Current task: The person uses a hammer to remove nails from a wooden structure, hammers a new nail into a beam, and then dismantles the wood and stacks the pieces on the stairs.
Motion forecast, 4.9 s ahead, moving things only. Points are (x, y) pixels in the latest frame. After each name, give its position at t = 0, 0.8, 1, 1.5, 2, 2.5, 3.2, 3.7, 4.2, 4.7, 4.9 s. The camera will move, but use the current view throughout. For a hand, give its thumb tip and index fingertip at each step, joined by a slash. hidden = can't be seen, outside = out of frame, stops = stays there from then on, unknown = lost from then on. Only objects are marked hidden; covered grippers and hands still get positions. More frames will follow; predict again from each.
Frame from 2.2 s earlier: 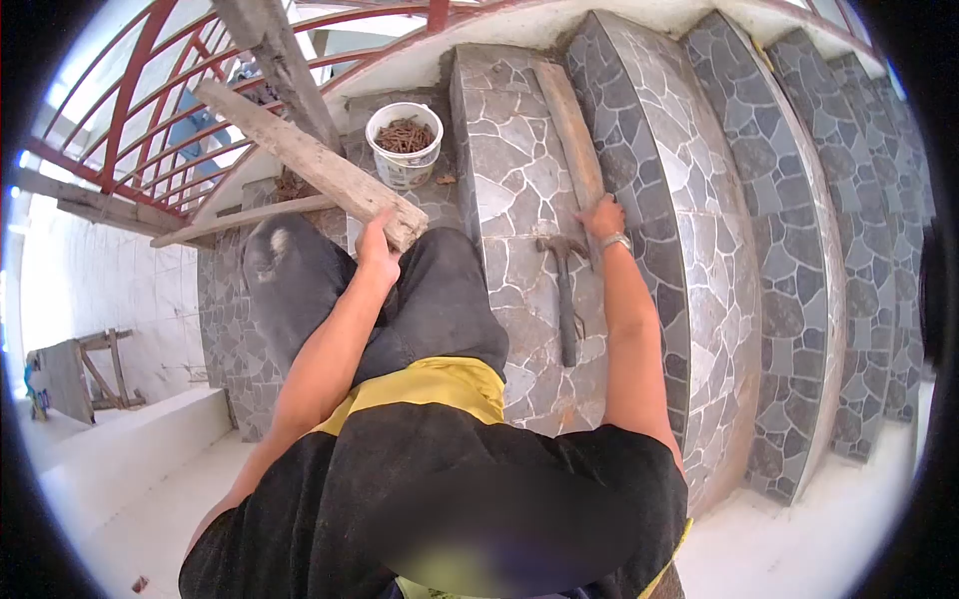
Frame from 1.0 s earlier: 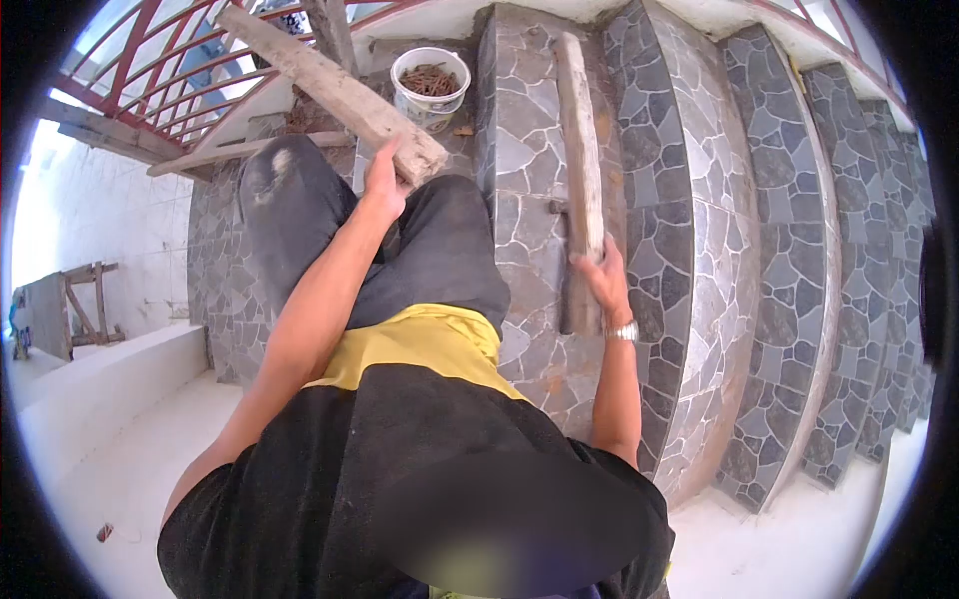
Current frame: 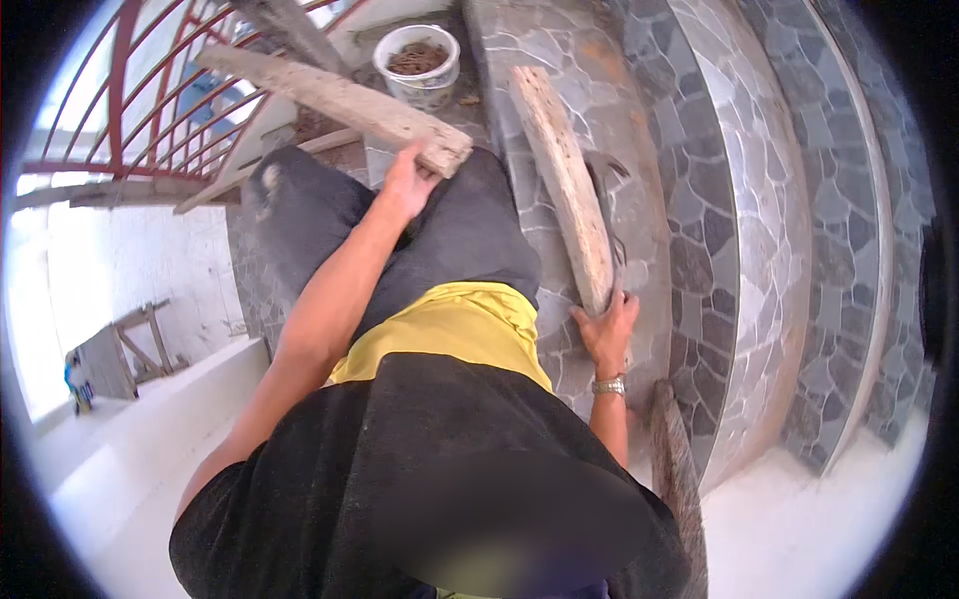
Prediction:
long wooden plank: (339, 99) (342, 109) (328, 101) (466, 135) (566, 195) (549, 112) (501, 122) (501, 132) (502, 123) (484, 84) (480, 75)
shorter wooden beam: (571, 187) (564, 229) (564, 229) (564, 229) (564, 229) (564, 229) (564, 229) (621, 313) (613, 299) (597, 264) (597, 276)
left hand: (424, 135)/(428, 135) (445, 159)/(451, 160) (391, 145)/(415, 150) (378, 107)/(395, 97) (595, 221)/(611, 211) (500, 69)/(507, 71) (513, 182)/(557, 150) (508, 178)/(557, 161) (522, 205)/(576, 187) (555, 230)/(613, 199) (557, 256)/(604, 224)
right hand: (576, 313)/(618, 279) (496, 174)/(500, 163) (473, 162)/(477, 146) (685, 231)/(703, 195) (830, 426)/(841, 392) (702, 289)/(713, 272) (606, 281)/(635, 268) (596, 356)/(627, 325) (592, 345)/(628, 317) (585, 321)/(626, 304) (585, 323)/(625, 306)

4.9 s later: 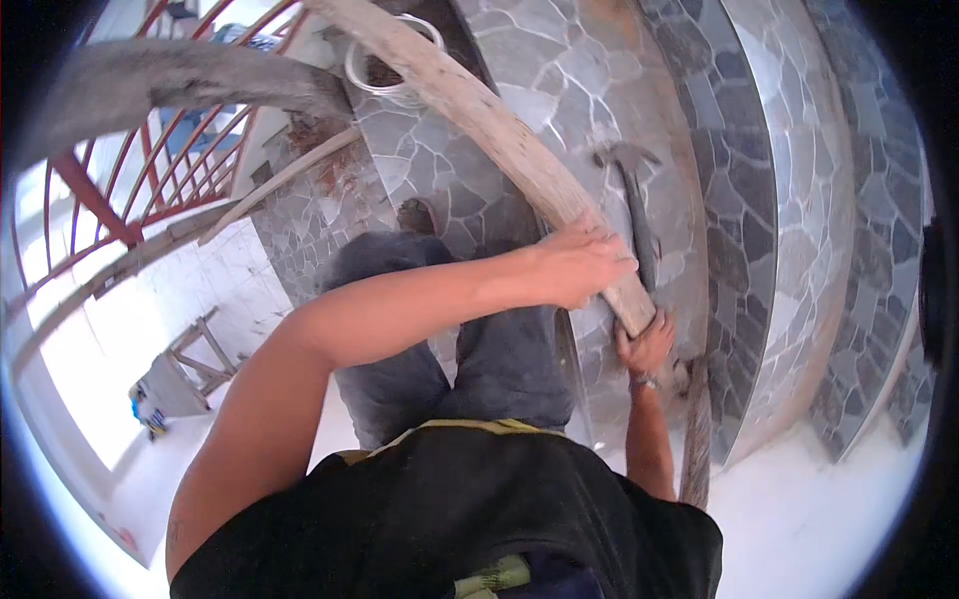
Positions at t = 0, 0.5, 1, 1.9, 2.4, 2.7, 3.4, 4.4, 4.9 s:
long wooden plank: (472, 108) (497, 132) (498, 144) (486, 138) (483, 149) (484, 167) (479, 176) (490, 128) (498, 168)
shorter wooden beam: (629, 302) (626, 319) (627, 323) (627, 323) (627, 323) (627, 323) (611, 322) (638, 317) (633, 325)
claw hammer: (635, 210) (635, 210) (635, 210) (647, 291) (604, 482) stops
left hand: (587, 302)/(634, 264) (572, 250)/(626, 227) (567, 261)/(615, 240) (585, 240)/(618, 230) (569, 265)/(627, 236) (637, 270)/(685, 251) (455, 102)/(443, 100) (519, 111)/(506, 111) (549, 160)/(527, 149)
right hand: (622, 324)/(661, 305) (619, 330)/(659, 312) (609, 319)/(651, 297) (664, 235)/(677, 223) (668, 244)/(675, 243) (663, 256)/(665, 252) (582, 291)/(614, 249) (604, 290)/(632, 269) (597, 291)/(620, 276)

